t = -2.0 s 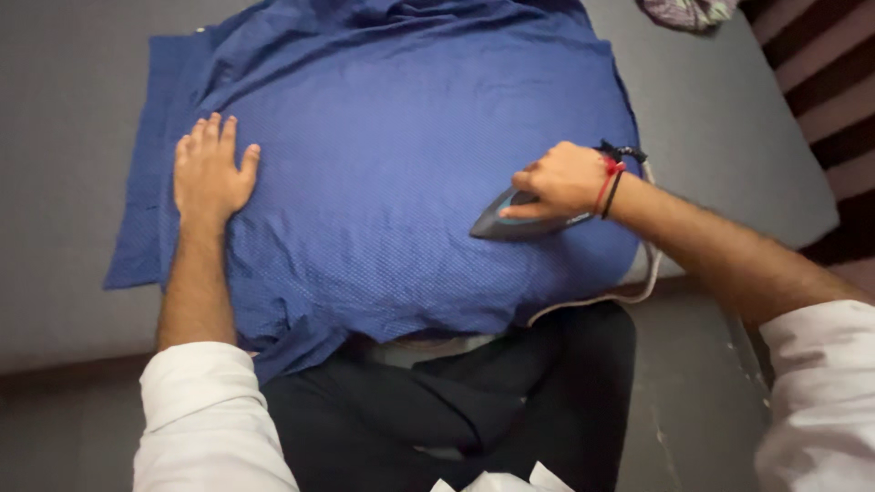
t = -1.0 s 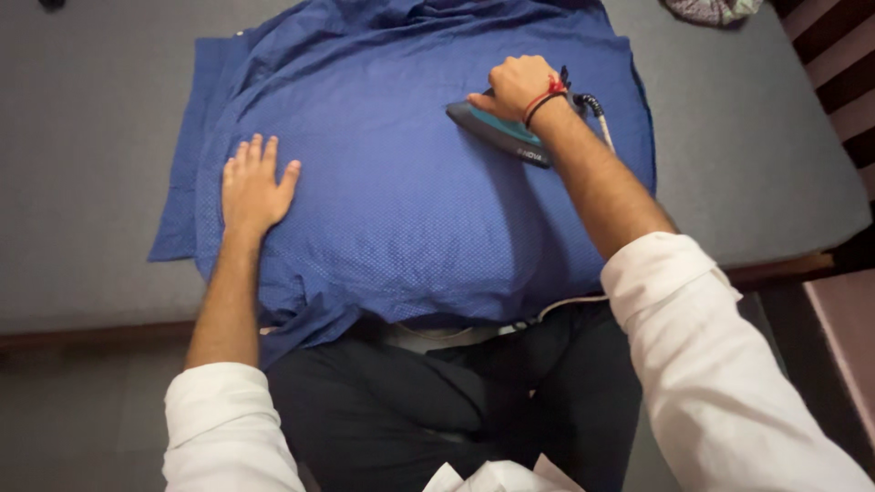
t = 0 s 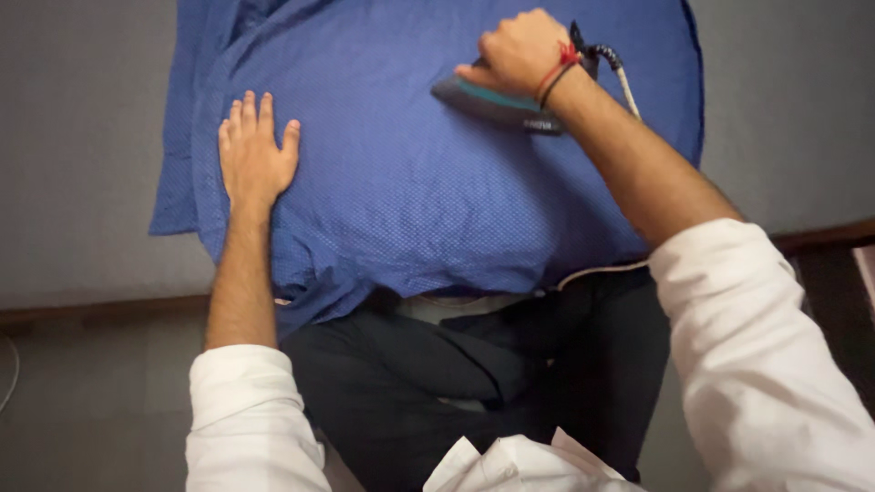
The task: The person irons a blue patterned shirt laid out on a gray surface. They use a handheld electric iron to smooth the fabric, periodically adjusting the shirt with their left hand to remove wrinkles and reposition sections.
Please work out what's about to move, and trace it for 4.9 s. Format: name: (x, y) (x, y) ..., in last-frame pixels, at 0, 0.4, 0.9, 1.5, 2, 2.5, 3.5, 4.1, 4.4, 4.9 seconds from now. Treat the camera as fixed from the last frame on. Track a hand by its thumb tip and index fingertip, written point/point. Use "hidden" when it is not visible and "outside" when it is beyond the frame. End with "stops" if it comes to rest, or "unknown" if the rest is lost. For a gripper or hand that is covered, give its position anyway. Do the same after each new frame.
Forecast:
teal and gray electric iron: (506, 102) (506, 84) (515, 196) (559, 87) (643, 63) (459, 98) (624, 39) (631, 47) (613, 100) (490, 149)
left hand: (294, 124)/(262, 95) (295, 124)/(263, 93) (296, 123)/(264, 93) (295, 125)/(263, 95) (295, 127)/(263, 97) (297, 126)/(264, 96) (294, 123)/(262, 90) (288, 100)/(272, 64) (289, 95)/(271, 59) (283, 94)/(265, 67)
right hand: (461, 73)/(505, 63) (457, 64)/(494, 43) (472, 190)/(507, 161) (513, 38)/(553, 28) (610, 13)/(653, 6) (408, 85)/(445, 65) outside outside (573, 79)/(608, 62) (444, 135)/(487, 118)

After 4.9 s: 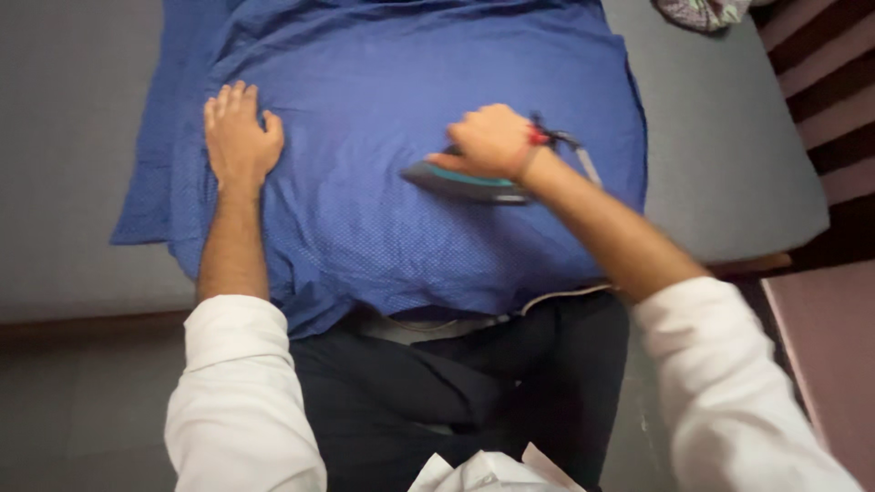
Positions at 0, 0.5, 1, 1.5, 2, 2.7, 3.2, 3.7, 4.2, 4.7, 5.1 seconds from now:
teal and gray electric iron: (472, 178) (483, 167) (497, 159) (419, 182) (632, 140) (424, 163) (516, 136) (571, 120) (386, 122) (490, 106) (576, 107)
right hand: (431, 162)/(469, 150) (444, 147)/(482, 136) (456, 140)/(492, 129) (376, 167)/(406, 148) (605, 93)/(642, 95) (382, 145)/(412, 132) (480, 102)/(514, 94) (540, 82)/(573, 81) (342, 98)/(366, 86) (458, 71)/(492, 63) (541, 75)/(572, 71)

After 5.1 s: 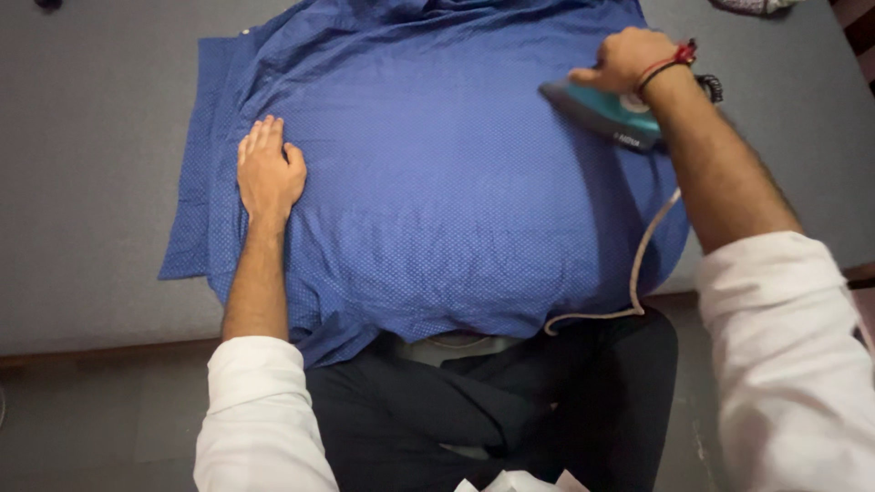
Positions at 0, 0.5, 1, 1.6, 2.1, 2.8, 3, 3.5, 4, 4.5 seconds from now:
teal and gray electric iron: (610, 112) (536, 223) (541, 125) (672, 120) (551, 162) (463, 194) (519, 244) (545, 155) (548, 113) (582, 254)
right hand: (569, 82)/(605, 73) (492, 209)/(534, 196) (507, 79)/(540, 78) (662, 62)/(697, 65) (503, 140)/(537, 127) (421, 181)/(450, 164) (480, 239)/(511, 217) (504, 123)/(538, 119) (513, 84)/(544, 74) (546, 246)/(578, 225)

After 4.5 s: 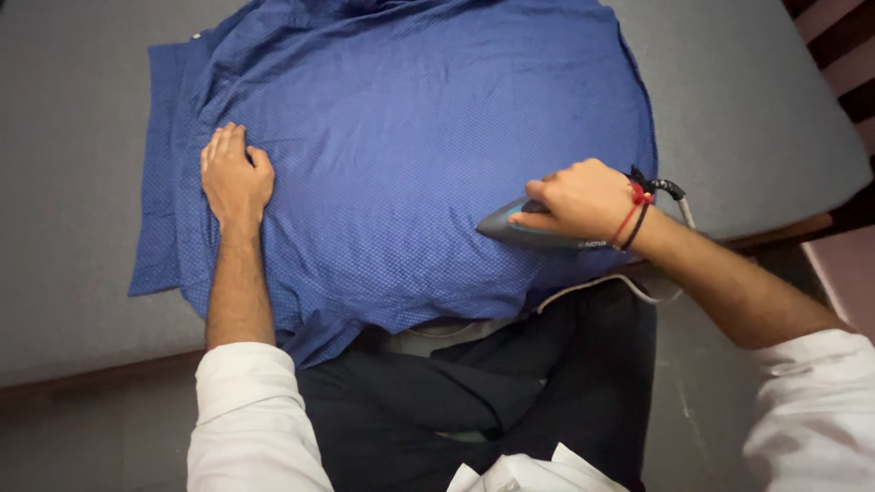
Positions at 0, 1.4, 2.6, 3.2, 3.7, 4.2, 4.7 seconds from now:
teal and gray electric iron: (550, 227) (354, 146) (560, 151) (512, 150) (506, 92) (446, 159) (349, 134)
right hand: (514, 222)/(543, 199) (305, 142)/(329, 117) (519, 135)/(543, 116) (470, 121)/(504, 115) (467, 57)/(500, 45) (401, 146)/(431, 128) (297, 116)/(315, 105)

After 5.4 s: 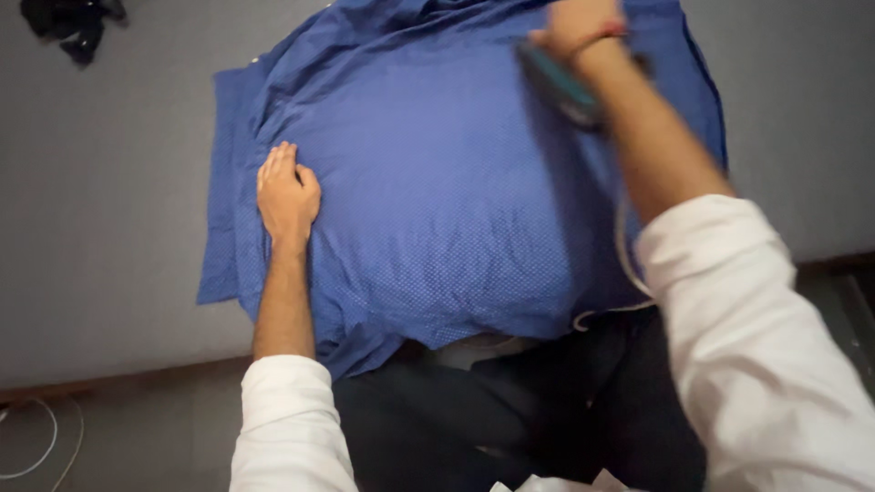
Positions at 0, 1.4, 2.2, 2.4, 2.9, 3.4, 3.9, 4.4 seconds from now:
teal and gray electric iron: (565, 85) (605, 193) (469, 241) (579, 214) (458, 264) (576, 231) (687, 115) (636, 186)
left hand: (297, 167)/(289, 146) (441, 206)/(423, 169) (317, 215)/(291, 188) stops
right hand: (528, 40)/(562, 23) (565, 182)/(602, 163) (426, 238)/(459, 212) (531, 202)/(566, 179) (403, 274)/(434, 246) (526, 212)/(558, 190) (660, 62)/(707, 48) (589, 173)/(618, 147)

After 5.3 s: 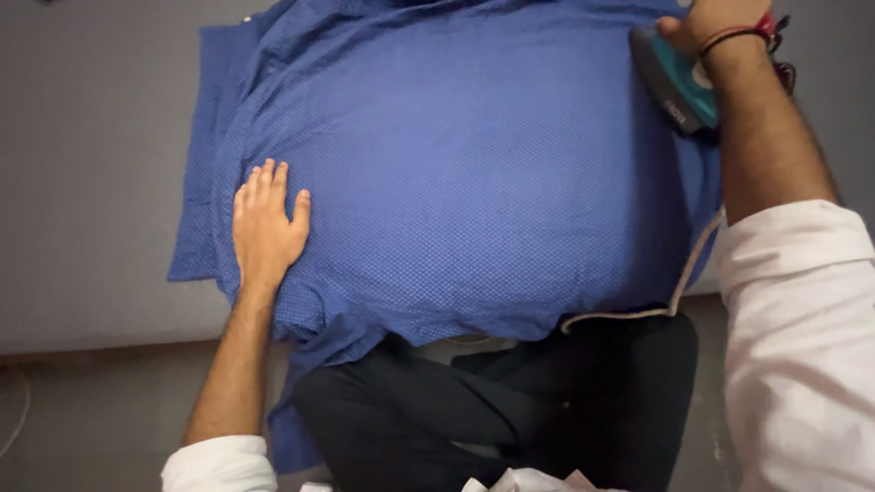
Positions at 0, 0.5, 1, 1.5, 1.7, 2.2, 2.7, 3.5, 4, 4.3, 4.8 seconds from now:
teal and gray electric iron: (678, 82) (630, 165) (616, 149) (601, 79) (603, 83) (519, 140) (494, 58) (672, 70) (683, 114) (700, 194) (664, 141)
left hand: (304, 195)/(280, 165) (307, 190)/(284, 161) (416, 126)/(398, 92) (330, 114)/(300, 89) (331, 110)/(300, 86) (332, 110)/(302, 85) (329, 110)/(299, 85) (329, 112)/(299, 88) (324, 110)/(296, 87) (318, 110)/(299, 92) (294, 136)/(274, 112)
right hand: (656, 29)/(701, 16) (591, 145)/(621, 126) (576, 114)/(614, 106) (570, 37)/(611, 25) (562, 49)/(599, 39) (475, 122)/(512, 107) (454, 18)/(489, 7) (645, 13)/(687, 8) (648, 65)/(691, 67) (657, 162)/(693, 143) (634, 83)/(667, 77)

